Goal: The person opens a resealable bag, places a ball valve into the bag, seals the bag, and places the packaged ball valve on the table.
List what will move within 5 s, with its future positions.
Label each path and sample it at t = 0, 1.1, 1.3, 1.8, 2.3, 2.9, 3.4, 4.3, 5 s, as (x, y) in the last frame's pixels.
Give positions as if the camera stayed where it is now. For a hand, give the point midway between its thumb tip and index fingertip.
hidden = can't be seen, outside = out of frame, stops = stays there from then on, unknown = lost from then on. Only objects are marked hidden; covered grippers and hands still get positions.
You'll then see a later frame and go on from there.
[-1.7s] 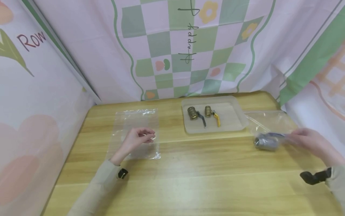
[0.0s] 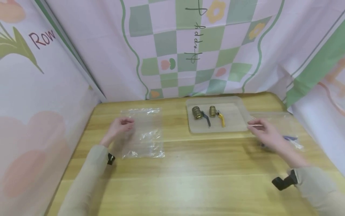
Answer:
clear resealable bag: (142, 133) (142, 133) (142, 133) (143, 133) (143, 134) (144, 134) (150, 136) (176, 144) (190, 158)
left hand: (140, 123) (137, 116) (137, 116) (137, 116) (140, 119) (139, 122) (143, 124) (160, 120) (171, 133)
right hand: (256, 125) (186, 141) (180, 143) (173, 142) (173, 142) (168, 146) (178, 148) (207, 158) (218, 159)

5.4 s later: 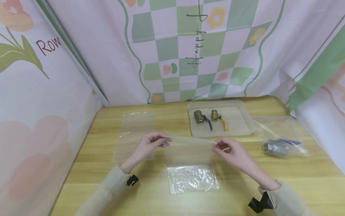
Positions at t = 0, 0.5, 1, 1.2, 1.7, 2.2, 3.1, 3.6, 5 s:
clear resealable bag: (191, 164) (192, 165) (196, 169) (193, 167) (193, 168) (193, 169) (192, 171) (193, 171) (190, 174)
left hand: (176, 139) (180, 142) (182, 144) (182, 142) (184, 144) (186, 146) (188, 149) (189, 150) (183, 155)
right hand: (220, 149) (219, 147) (220, 141) (219, 142) (218, 144) (213, 144) (207, 149) (210, 150) (211, 155)

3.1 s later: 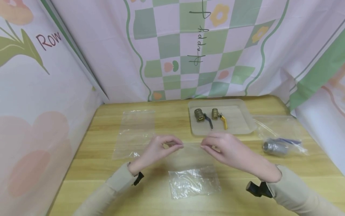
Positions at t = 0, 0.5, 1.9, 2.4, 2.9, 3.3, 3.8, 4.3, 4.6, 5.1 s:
left hand: (189, 147) (190, 149) (184, 153) (185, 154) (186, 153) (186, 153) (191, 156) (191, 154) (191, 153) (190, 149)
right hand: (208, 147) (211, 148) (212, 153) (213, 152) (213, 152) (214, 149) (216, 150) (212, 148) (216, 133) (231, 110)

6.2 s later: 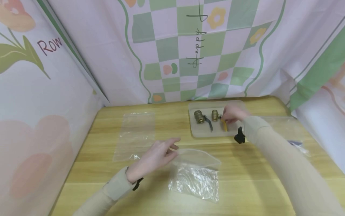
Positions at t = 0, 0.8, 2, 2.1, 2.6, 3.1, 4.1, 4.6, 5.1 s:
clear resealable bag: (195, 172) (194, 171) (191, 166) stops
brass ball valve with yellow handle: (218, 116) (216, 116) (216, 104) (215, 103) (206, 106) (196, 111) (184, 136) (182, 146) (182, 152)
left hand: (187, 146) (185, 149) (180, 146) (180, 145) (180, 144) (181, 144) (182, 144) stops
right hand: (231, 120) (234, 120) (229, 107) (229, 107) (221, 111) (213, 117) (202, 134) (204, 141) (202, 146)

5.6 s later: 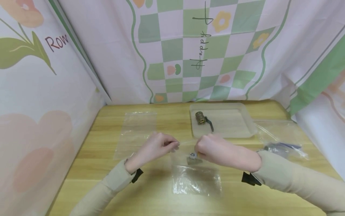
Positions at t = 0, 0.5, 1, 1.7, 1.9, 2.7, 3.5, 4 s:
clear resealable bag: (196, 168) (193, 171) (193, 172) (200, 175) (199, 176) (189, 172) (186, 167) (188, 162)
brass ball valve with yellow handle: (194, 158) (197, 166) (198, 166) (191, 165) (191, 164) (190, 163) (193, 166) (195, 167)
left hand: (186, 146) (187, 148) (189, 148) (191, 147) (191, 146) (186, 145) (174, 143) (172, 138)
right hand: (208, 154) (208, 158) (206, 158) (209, 135) (203, 135) (208, 136) (215, 136) (220, 136)

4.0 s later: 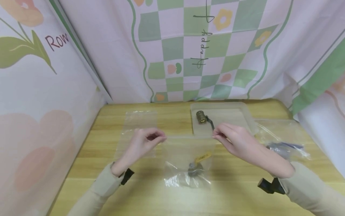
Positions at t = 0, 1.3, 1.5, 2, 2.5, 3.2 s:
left hand: (173, 138) (181, 141) (180, 141) (185, 143) (187, 146) (191, 145)
right hand: (220, 136) (221, 135) (218, 139) (216, 143) (215, 144) (201, 147)

